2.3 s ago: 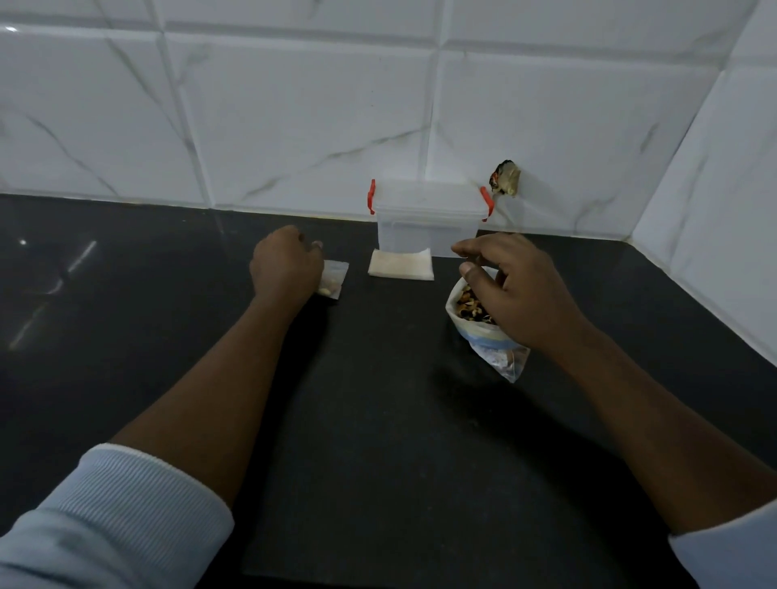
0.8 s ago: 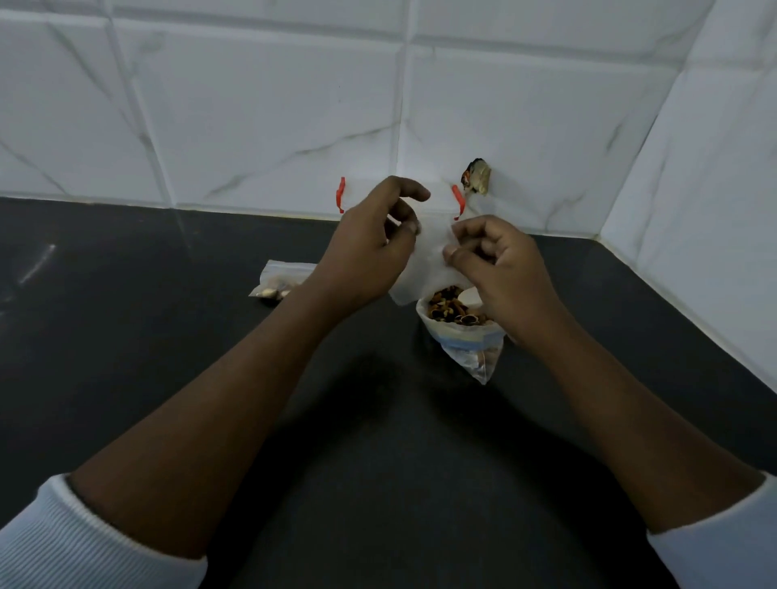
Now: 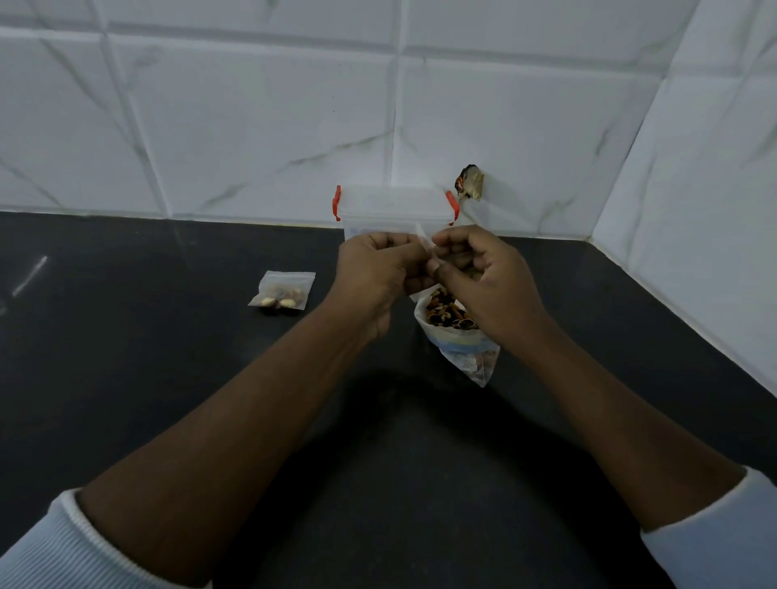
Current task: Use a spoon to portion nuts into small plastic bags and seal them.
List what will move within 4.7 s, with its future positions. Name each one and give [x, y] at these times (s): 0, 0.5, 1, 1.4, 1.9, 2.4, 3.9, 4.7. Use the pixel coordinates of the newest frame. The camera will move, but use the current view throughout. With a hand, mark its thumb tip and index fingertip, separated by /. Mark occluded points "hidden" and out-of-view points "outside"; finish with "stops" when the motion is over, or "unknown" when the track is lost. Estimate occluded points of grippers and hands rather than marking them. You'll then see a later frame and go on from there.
small clear zip bag: [425, 253] [436, 267] [440, 262] [437, 261] [427, 262] [438, 284] [438, 251] [428, 266]
left hand: [428, 255]/[426, 255] [430, 263]/[429, 260] [427, 268]/[430, 267] [441, 272]/[422, 252] [443, 279]/[448, 232] [456, 303]/[448, 257] [400, 272]/[402, 246] [399, 253]/[401, 254]
right hand: [434, 264]/[434, 241] [455, 254]/[450, 238] [465, 260]/[463, 246] [462, 258]/[443, 254] [457, 265]/[437, 255] [445, 277]/[426, 273] [451, 262]/[453, 241] [445, 279]/[444, 256]

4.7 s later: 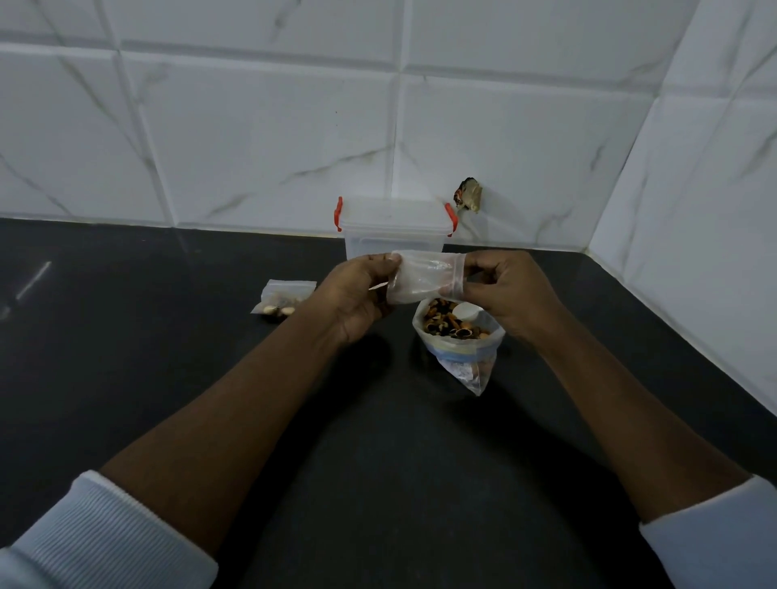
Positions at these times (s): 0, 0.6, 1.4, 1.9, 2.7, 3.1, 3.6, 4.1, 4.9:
small clear zip bag: [426, 277] [429, 286] [408, 283] stops
white plastic spoon: [469, 312] [469, 312] [455, 289] [449, 292] [463, 308] [462, 298] [416, 275] [450, 291] [457, 305]
left hand: [398, 263]/[400, 264] [440, 295]/[431, 268] [424, 301]/[414, 277] [422, 294]/[411, 270] [429, 306]/[422, 280] [430, 299]/[419, 276] [427, 296]/[415, 274] stops
right hand: [442, 289]/[442, 267] [445, 270]/[436, 261] [475, 286]/[470, 285] [469, 296]/[459, 290] [484, 291]/[472, 296] [497, 292]/[487, 295] [458, 282]/[448, 274] [485, 288]/[469, 284] [482, 291]/[469, 296]

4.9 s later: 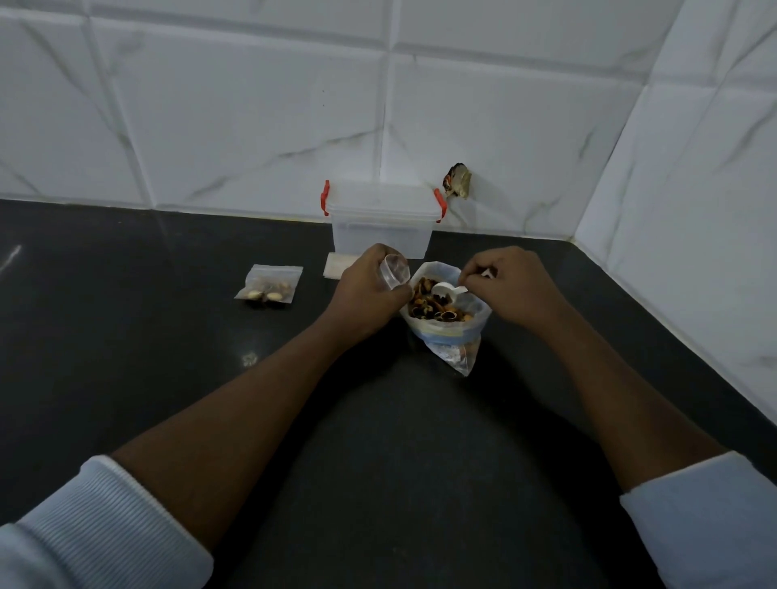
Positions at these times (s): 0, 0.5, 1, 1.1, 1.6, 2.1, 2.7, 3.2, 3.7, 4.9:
white plastic spoon: [446, 291] [444, 287] [426, 259] [416, 259] [429, 262] [436, 280] [441, 281] [433, 284] [451, 294] [439, 265]
right hand: [470, 277]/[458, 282] [475, 278]/[464, 278] [465, 261]/[457, 256] [457, 262]/[447, 257] [472, 262]/[453, 256] [465, 283]/[449, 277] [465, 276]/[450, 279] [460, 287]/[442, 286] [471, 274]/[460, 282] [475, 261]/[459, 262]

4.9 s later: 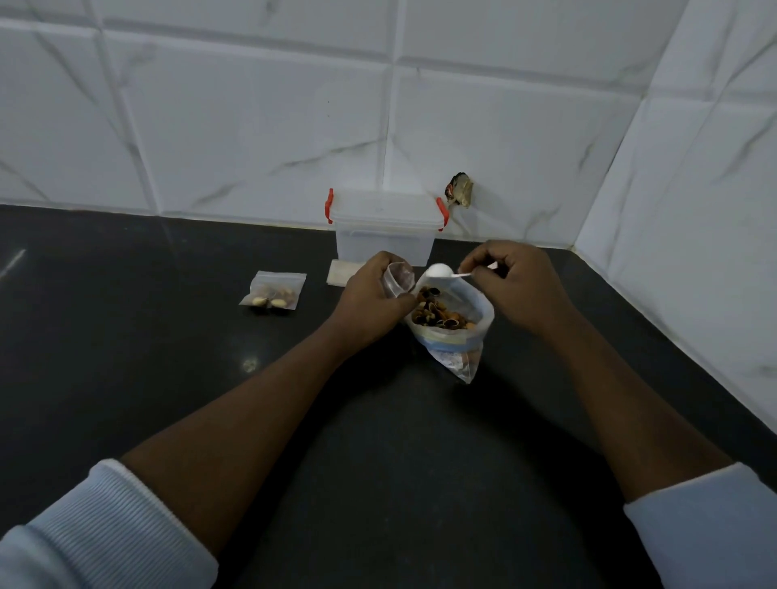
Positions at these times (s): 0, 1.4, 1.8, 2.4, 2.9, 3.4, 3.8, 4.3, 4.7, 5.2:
white plastic spoon: [442, 273] [423, 263] [431, 265] [461, 306] [452, 302] [458, 296] [455, 300] [437, 266] [410, 271] [457, 303]
right hand: [477, 269]/[461, 270] [465, 268]/[454, 261] [469, 270]/[456, 263] [484, 284]/[472, 291] [478, 289]/[461, 293] [482, 289]/[467, 295] [480, 280]/[470, 284] [476, 270]/[469, 262] [451, 282]/[440, 270] [475, 287]/[467, 294]

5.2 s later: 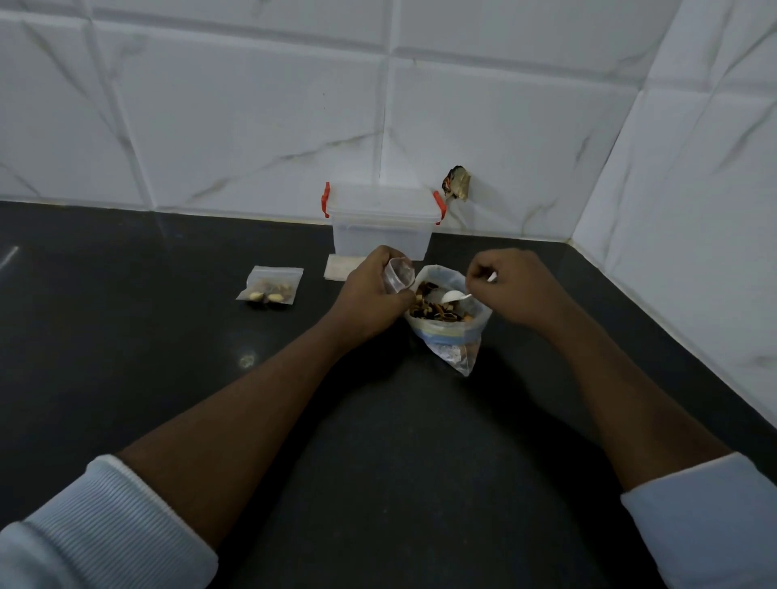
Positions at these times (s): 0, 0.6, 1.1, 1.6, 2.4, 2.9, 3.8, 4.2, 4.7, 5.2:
small clear zip bag: [399, 276] [400, 277] [400, 277] [399, 276] [398, 285] [382, 286] [401, 267] [400, 255] [404, 255] [402, 261]
white plastic spoon: [455, 296] [455, 298] [433, 261] [412, 259] [454, 307] stops
left hand: [413, 293]/[406, 261] [414, 292]/[408, 263] [414, 294]/[409, 265] [416, 294]/[407, 262] [378, 219]/[405, 236] [353, 203]/[390, 234] [399, 297]/[399, 260] [402, 289]/[396, 251] [395, 272]/[397, 254] [387, 266]/[389, 253]
right hand: [473, 281]/[465, 288] [484, 278]/[467, 280] [473, 260]/[463, 252] [452, 271]/[442, 257] [494, 280]/[480, 284] [402, 270]/[399, 269] [426, 252]/[424, 241] [412, 269]/[417, 250] [412, 279]/[423, 273] [423, 267]/[425, 270]

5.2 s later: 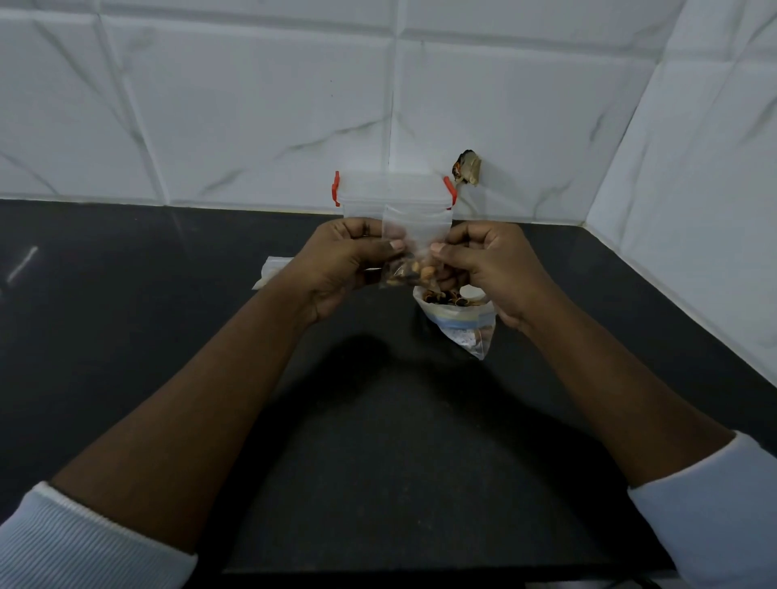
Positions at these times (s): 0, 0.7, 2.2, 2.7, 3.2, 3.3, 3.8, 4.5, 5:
small clear zip bag: [415, 247] [416, 259] [416, 267] [418, 266] [425, 267] [423, 271] [419, 279] [401, 292] [397, 274]
left hand: [400, 251]/[402, 239] [407, 260]/[413, 244] [408, 244]/[414, 244] [414, 246]/[419, 249] [404, 240]/[410, 248] [406, 242]/[412, 249] [411, 255]/[412, 260] [383, 272]/[371, 273] [384, 256]/[383, 255]
right hand: [436, 252]/[438, 255] [431, 256]/[427, 249] [444, 241]/[443, 247] [441, 240]/[437, 251] [445, 235]/[441, 245] [441, 240]/[435, 248] [427, 249]/[427, 258] [425, 269]/[429, 273] [442, 243]/[428, 237]

